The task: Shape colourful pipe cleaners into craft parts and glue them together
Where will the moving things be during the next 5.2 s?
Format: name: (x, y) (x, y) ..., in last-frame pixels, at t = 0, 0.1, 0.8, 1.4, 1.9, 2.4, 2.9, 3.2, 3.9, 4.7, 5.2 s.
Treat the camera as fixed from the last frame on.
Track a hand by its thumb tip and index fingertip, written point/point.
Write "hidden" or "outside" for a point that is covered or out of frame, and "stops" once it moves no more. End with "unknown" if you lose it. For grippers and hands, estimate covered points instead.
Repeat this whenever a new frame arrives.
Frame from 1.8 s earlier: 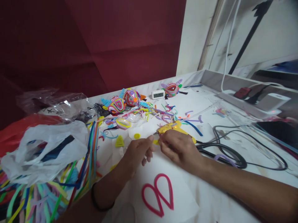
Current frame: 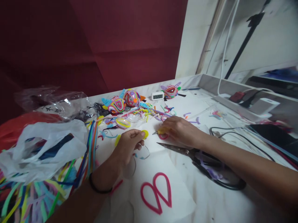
yellow hot glue gun: (164, 130) (163, 130) (166, 128) (171, 129) (172, 121) (173, 116) (183, 108) (185, 107) (176, 114) (173, 116) (172, 117)
small yellow pipe cleaner coil: (145, 134) (144, 133) (143, 131) (144, 131) (145, 133) (158, 133) (144, 130) (138, 128) (147, 126) stops
small pink pipe cleaner loop: (163, 136) (163, 136) (163, 136) (163, 136) (164, 126) (166, 122) (153, 114) (144, 116) stops
left hand: (148, 133)/(144, 139) (147, 134)/(143, 136) (146, 131)/(143, 132) (145, 129)/(143, 131) (146, 130)/(145, 133) (161, 120)/(164, 126) (155, 117)/(150, 124) (146, 114)/(141, 120) (148, 124)/(146, 117) (145, 122)/(146, 117) (146, 122)/(146, 117)
right hand: (167, 130)/(162, 131) (169, 130)/(162, 127) (175, 127)/(170, 127) (179, 131)/(183, 131) (179, 130)/(185, 132) (180, 125)/(182, 128) (187, 120)/(191, 123) (186, 119)/(191, 123) (182, 127)/(183, 129) stops

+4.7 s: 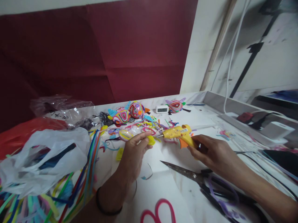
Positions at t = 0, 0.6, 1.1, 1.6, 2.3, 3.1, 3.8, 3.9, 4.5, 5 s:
yellow hot glue gun: (179, 133) (179, 135) (178, 135) (170, 146) stops
small yellow pipe cleaner coil: (151, 141) (152, 140) (150, 139) (144, 140) (144, 149) (146, 153) stops
left hand: (151, 138)/(151, 132) (151, 138)/(152, 133) (149, 138)/(150, 133) (145, 139)/(145, 134) (143, 149)/(146, 144) (145, 153)/(148, 148) (148, 153)/(149, 148) (148, 153)/(149, 148) (147, 152)/(150, 151) (146, 156)/(149, 151)
right hand: (190, 147)/(192, 149) (191, 148)/(193, 150) (190, 148)/(192, 150) (181, 157)/(186, 156) (182, 156)/(184, 154) stops

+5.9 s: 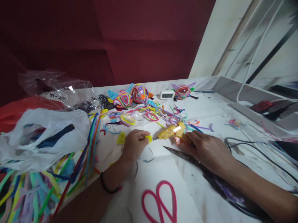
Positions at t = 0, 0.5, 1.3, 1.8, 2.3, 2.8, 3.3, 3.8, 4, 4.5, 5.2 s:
yellow hot glue gun: (173, 131) (174, 130) (174, 131) (174, 130) (174, 131) (178, 125) (173, 125) (171, 127) stops
small yellow pipe cleaner coil: (149, 138) (150, 137) (150, 136) (150, 136) (150, 137) (149, 136) (147, 134) (151, 134) (154, 134) (157, 135) (162, 140)
left hand: (147, 140)/(149, 135) (150, 139)/(150, 132) (149, 139)/(150, 133) (149, 139)/(150, 133) (148, 138)/(150, 133) (148, 137)/(149, 132) (147, 136)/(147, 130) (152, 135)/(149, 130) (155, 137)/(152, 131) (157, 138)/(154, 133) (160, 140)/(160, 138)
right hand: (183, 143)/(190, 144) (184, 142)/(189, 141) (181, 142)/(189, 144) (182, 141)/(189, 144) (182, 142)/(189, 144) (190, 135)/(192, 136) (180, 134)/(186, 138) (172, 138)/(172, 142) (159, 139)/(163, 143) (158, 139)/(165, 145) (165, 143)/(168, 148)

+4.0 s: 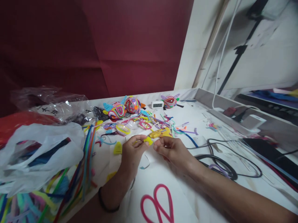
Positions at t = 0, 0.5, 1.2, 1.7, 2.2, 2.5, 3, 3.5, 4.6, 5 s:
small yellow pipe cleaner coil: (149, 141) (152, 142) (156, 145) (156, 148) (157, 151) (159, 150) (157, 149) (156, 150) (154, 148) (139, 127)
left hand: (149, 143)/(147, 138) (152, 144)/(149, 140) (154, 146)/(154, 144) (156, 149)/(155, 144) (157, 152)/(156, 140) (159, 150)/(159, 149) (158, 154)/(159, 149) (157, 154)/(158, 150) (155, 146)/(154, 146) (139, 125)/(137, 125)
right hand: (153, 145)/(157, 149) (152, 145)/(158, 150) (159, 148)/(162, 153) (157, 152)/(162, 152) (159, 155)/(162, 154) (163, 153)/(163, 154) (162, 156)/(162, 154) (161, 156)/(161, 156) (160, 152)/(160, 148) (162, 149)/(163, 148)

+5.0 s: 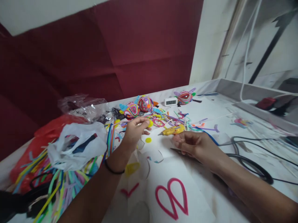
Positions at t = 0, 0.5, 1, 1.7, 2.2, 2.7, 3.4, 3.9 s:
small yellow pipe cleaner coil: (150, 123) (143, 134) hidden hidden hidden hidden hidden hidden
yellow woven pipe cleaner loop: (133, 168) (133, 168) (133, 168) (133, 168) (133, 168) (133, 168) (130, 170) (151, 160)
left hand: (150, 122)/(149, 122) (143, 134)/(144, 134) (147, 141)/(147, 136) (147, 138)/(146, 135) (130, 144)/(129, 145) (126, 158)/(129, 157) (126, 173)/(127, 171) (153, 161)/(148, 159)
right hand: (173, 143)/(174, 143) (171, 154)/(169, 157) (168, 172)/(160, 178) (167, 178)/(169, 188) (169, 182)/(167, 191) unknown

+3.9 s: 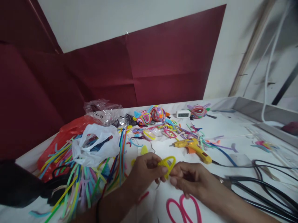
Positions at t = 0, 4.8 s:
yellow woven pipe cleaner loop: (167, 166) (166, 178)
left hand: (168, 168)/(162, 166) (164, 180)/(164, 182)
right hand: (168, 178)/(170, 182) (170, 125)/(173, 126)

